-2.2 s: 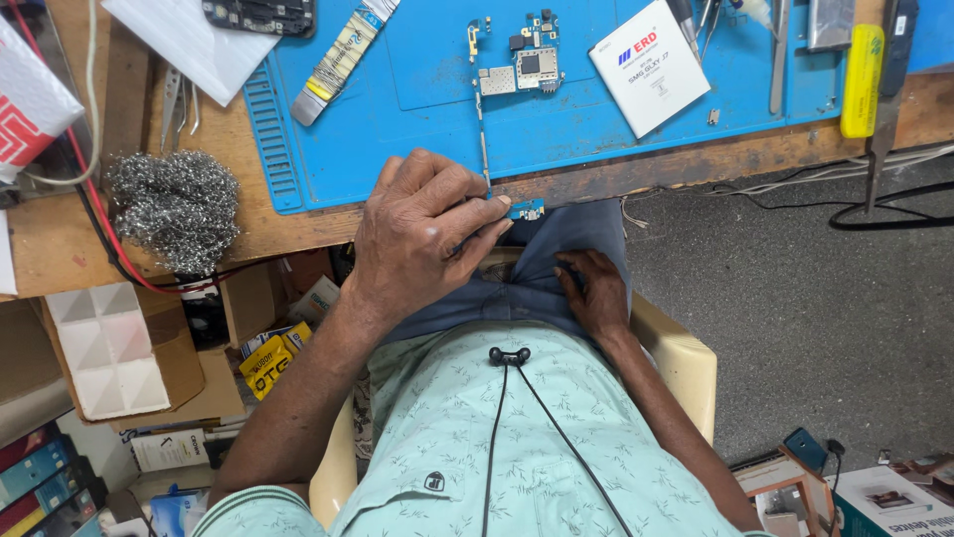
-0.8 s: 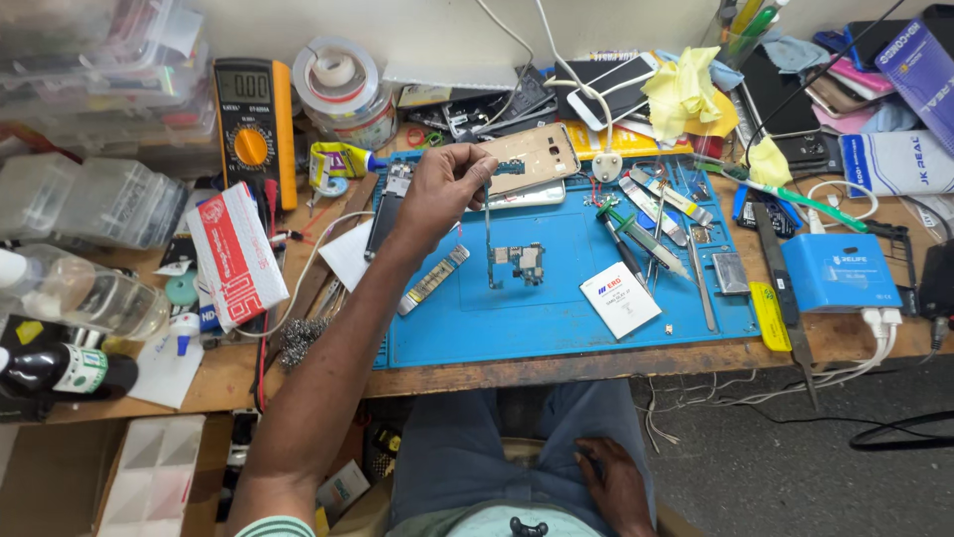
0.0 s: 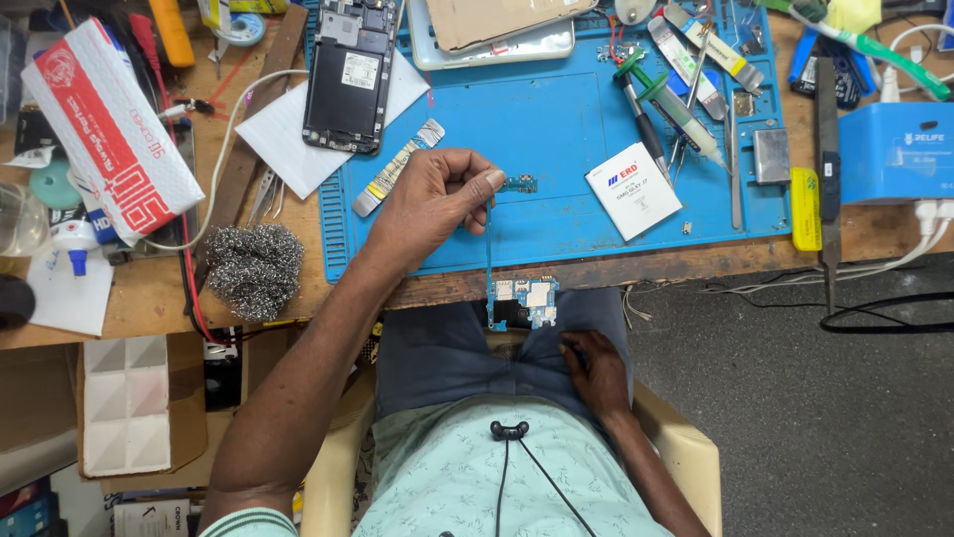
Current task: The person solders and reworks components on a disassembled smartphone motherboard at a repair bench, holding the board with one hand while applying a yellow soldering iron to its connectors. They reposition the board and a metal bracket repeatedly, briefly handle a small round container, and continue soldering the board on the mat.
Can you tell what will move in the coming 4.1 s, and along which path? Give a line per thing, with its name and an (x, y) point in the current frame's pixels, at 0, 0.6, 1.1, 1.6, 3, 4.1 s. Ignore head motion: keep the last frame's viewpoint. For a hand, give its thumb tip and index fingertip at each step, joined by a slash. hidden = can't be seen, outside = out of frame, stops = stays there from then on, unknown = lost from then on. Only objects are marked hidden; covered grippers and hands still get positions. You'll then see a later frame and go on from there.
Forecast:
blue smartphone motherboard: (513, 295) (513, 293) (533, 115) (493, 177) (493, 178) (447, 242)
left hand: (502, 176)/(499, 195) (500, 182)/(500, 197) (468, 57)/(464, 61) (484, 289)/(494, 275) (509, 295)/(500, 279) (444, 291)/(430, 213)
right hand: (562, 348)/(564, 333) (560, 346)/(563, 332) (559, 343)/(561, 328) (560, 343)/(561, 329) (566, 343)/(567, 326) (552, 233)/(543, 153)

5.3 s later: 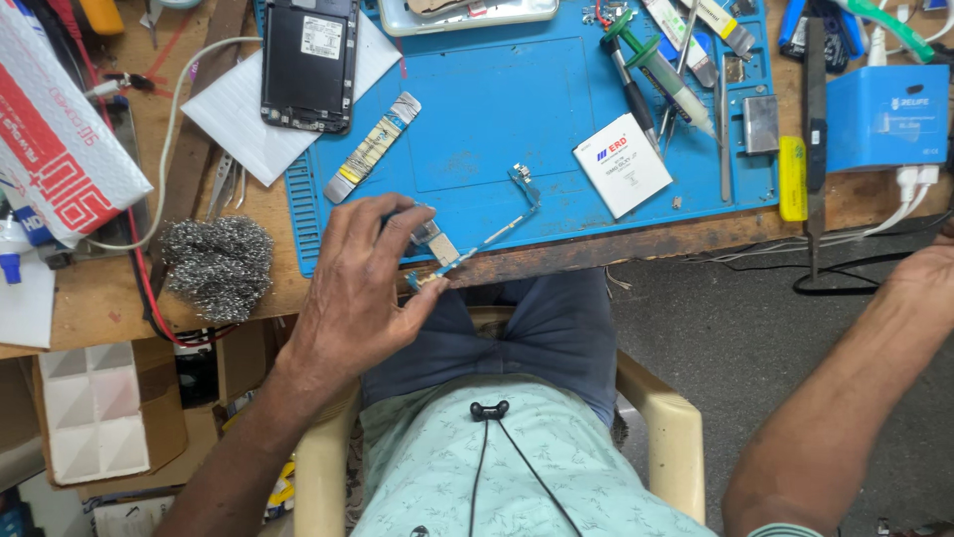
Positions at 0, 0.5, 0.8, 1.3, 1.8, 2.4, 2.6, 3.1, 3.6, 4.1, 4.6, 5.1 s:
blue smartphone motherboard: (440, 246) (430, 245) (445, 237) (467, 248) (472, 263) (494, 282) stops
yellow soldering iron: hidden outside (937, 228) (694, 254) (644, 228) (636, 240) (631, 241) (628, 243) (641, 231) (637, 227) stops
left hand: (436, 286)/(424, 213) (425, 276)/(410, 204) (441, 276)/(418, 198) (491, 299)/(448, 252) (501, 326)/(455, 269) (531, 342)/(483, 299) stops

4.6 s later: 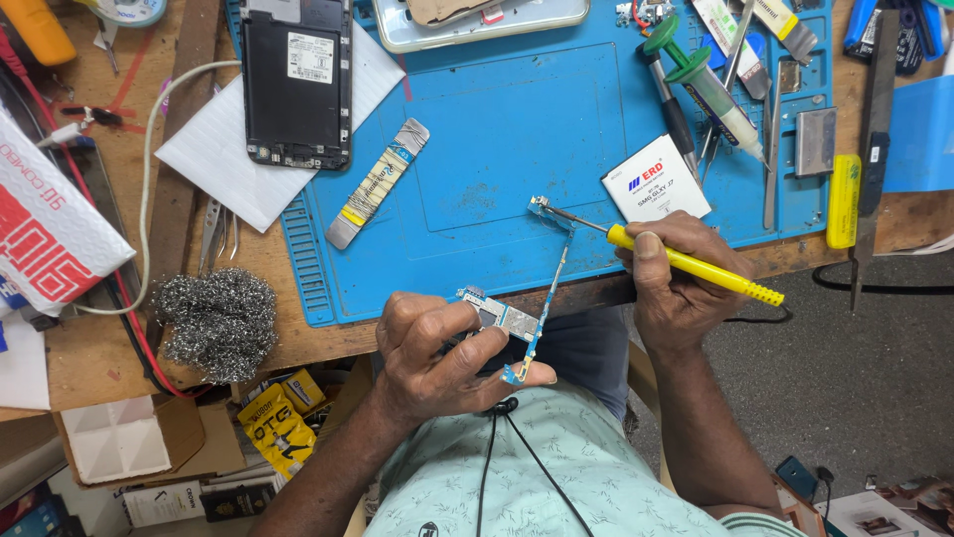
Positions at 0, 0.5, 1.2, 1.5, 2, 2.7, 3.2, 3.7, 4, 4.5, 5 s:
blue smartphone motherboard: (514, 321) (514, 319) (513, 320) (513, 321) (502, 316) (444, 284) (444, 280) (499, 280) (509, 284) (593, 259) (567, 148)
yellow soldering iron: (674, 258) (676, 255) (674, 255) (674, 255) (698, 257) (670, 287) (673, 282) (574, 328) (565, 323) (725, 227) (724, 183)
left hand: (552, 382)/(499, 341) (553, 382)/(500, 340) (553, 383)/(499, 342) (553, 382)/(499, 343) (528, 368)/(494, 332) (446, 327)/(434, 286) (451, 320)/(434, 279) (505, 353)/(475, 274) (490, 365)/(469, 285) (571, 439)/(581, 362) (430, 301)/(442, 267)
right hand: (646, 235)/(644, 233) (651, 233)/(647, 230) (649, 232)/(646, 229) (649, 234)/(645, 230) (680, 246)/(675, 228) (638, 266)/(645, 250) (648, 258)/(653, 243) (518, 343)/(549, 296) (515, 335)/(538, 290) (633, 230)/(692, 176) (692, 187)/(685, 139)

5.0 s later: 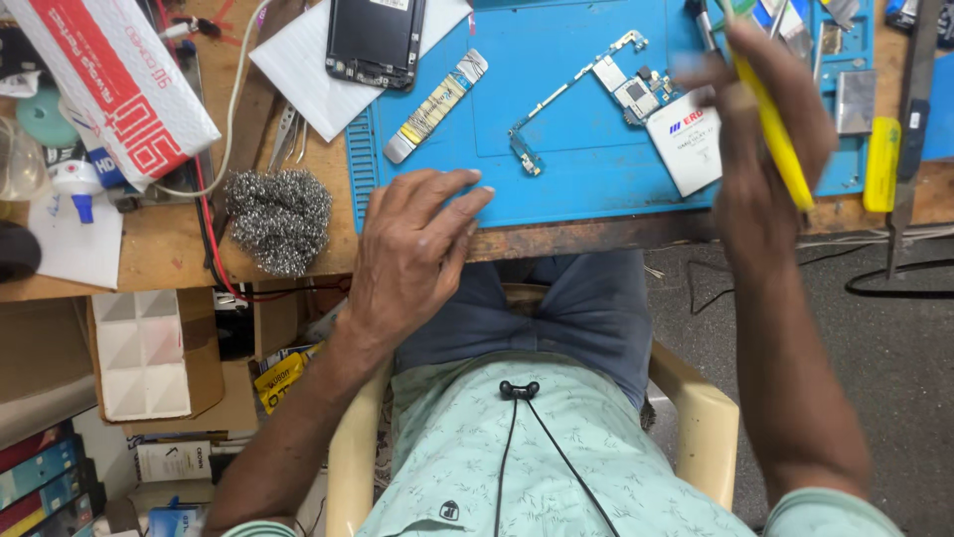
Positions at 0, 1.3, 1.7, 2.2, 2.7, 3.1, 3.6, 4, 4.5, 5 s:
yellow soldering iron: (766, 112) (665, 198) (662, 196) (659, 196) (663, 194) (658, 196) (660, 196) (657, 197) (660, 195) (604, 229)
left hand: (470, 228)/(487, 191) (503, 234)/(516, 184) (504, 233)/(517, 180) (501, 235)/(517, 180) (502, 236)/(517, 181) (501, 234)/(517, 181) (501, 235)/(517, 181) (502, 236)/(517, 182) (502, 235)/(516, 183) (282, 246)/(225, 185)
right hand: (734, 116)/(730, 71) (615, 181)/(614, 175) (609, 178)/(609, 178) (608, 180)/(607, 179) (612, 176)/(611, 179) (608, 178)/(606, 178) (610, 179)/(608, 179) (607, 181)/(606, 178) (611, 178)/(609, 181) (558, 214)/(549, 192)

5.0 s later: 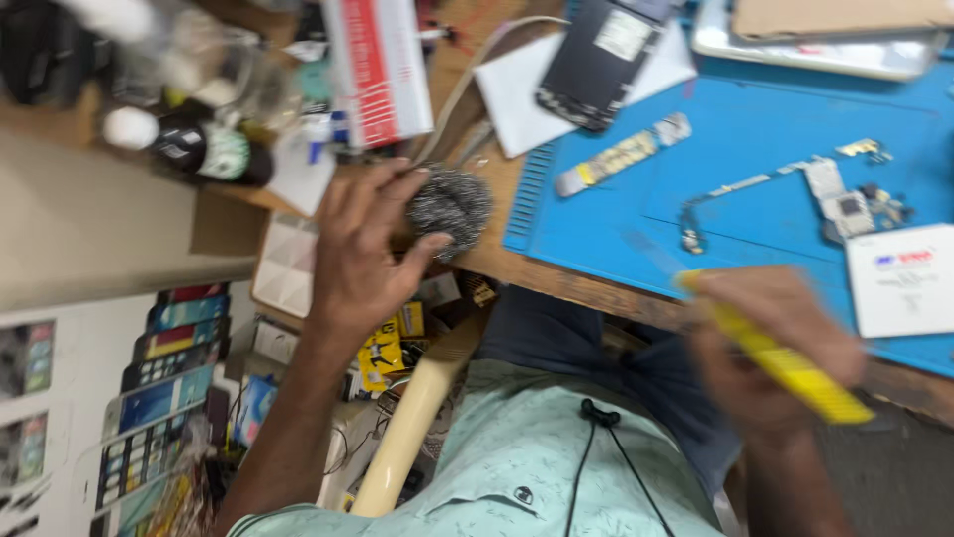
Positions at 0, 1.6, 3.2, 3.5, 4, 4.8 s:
yellow soldering iron: (748, 337) (639, 349) outside outside outside (779, 311)
small round blue spool: hidden outside outside outside (584, 144) (663, 279)
right hand: (702, 301)/(703, 278) (618, 331)/(633, 318) outside outside outside (674, 302)/(763, 235)

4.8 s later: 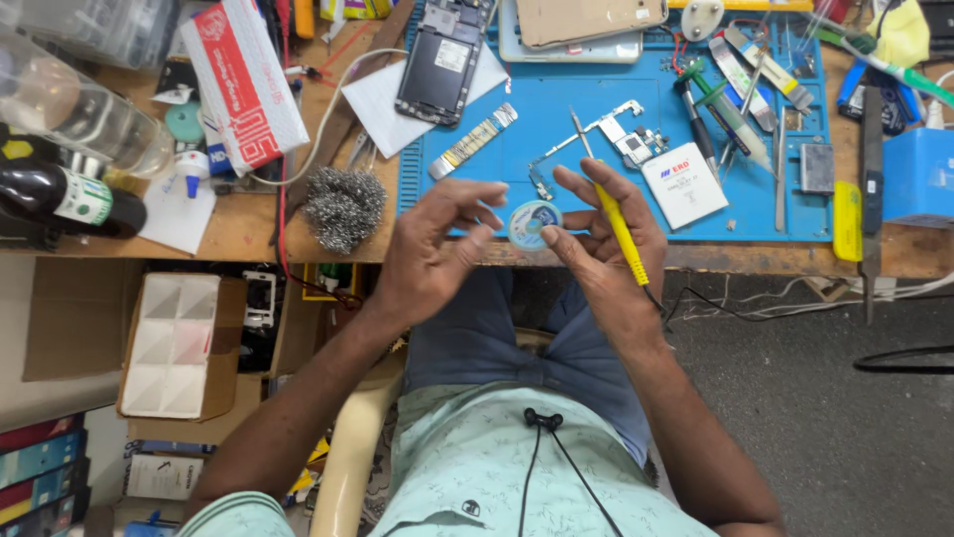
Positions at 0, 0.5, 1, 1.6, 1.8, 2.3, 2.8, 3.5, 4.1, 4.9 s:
yellow soldering iron: (614, 216) (663, 222) (659, 231) (674, 220) (673, 219) (672, 219) (669, 224) (723, 204) stops
small round blue spool: (534, 225) (354, 55) (366, 19) stops
red and white flat packet: (246, 82) (246, 82) (246, 82) (186, 70) (177, 66) (220, 36) (212, 26) (231, 76) stops
blue and white flat packet: hidden hidden hidden (247, 87) (247, 87) (253, 39) (253, 45) hidden hidden hidden
gold phone back cover stacked on a white case: (584, 18) (584, 18) (584, 18) (584, 18) (584, 18) (584, 18) (584, 18) outside (587, 61) (600, 38)
left hand: (500, 242)/(507, 199) (338, 47)/(346, 16) outside (199, 84)/(195, 12) (195, 93)/(173, 30) (275, 112)/(237, 68) (283, 114)/(248, 31) (574, 80)/outside (565, 114)/(598, 41) (574, 92)/(613, 11)
right hand: (545, 236)/(586, 165) (614, 205)/(650, 172) (625, 208)/(647, 182) (637, 205)/(656, 182) (636, 199)/(656, 178) (636, 201)/(654, 178) (633, 199)/(650, 176) (678, 184)/(713, 146) (676, 184)/(708, 148) (681, 183)/(705, 150)

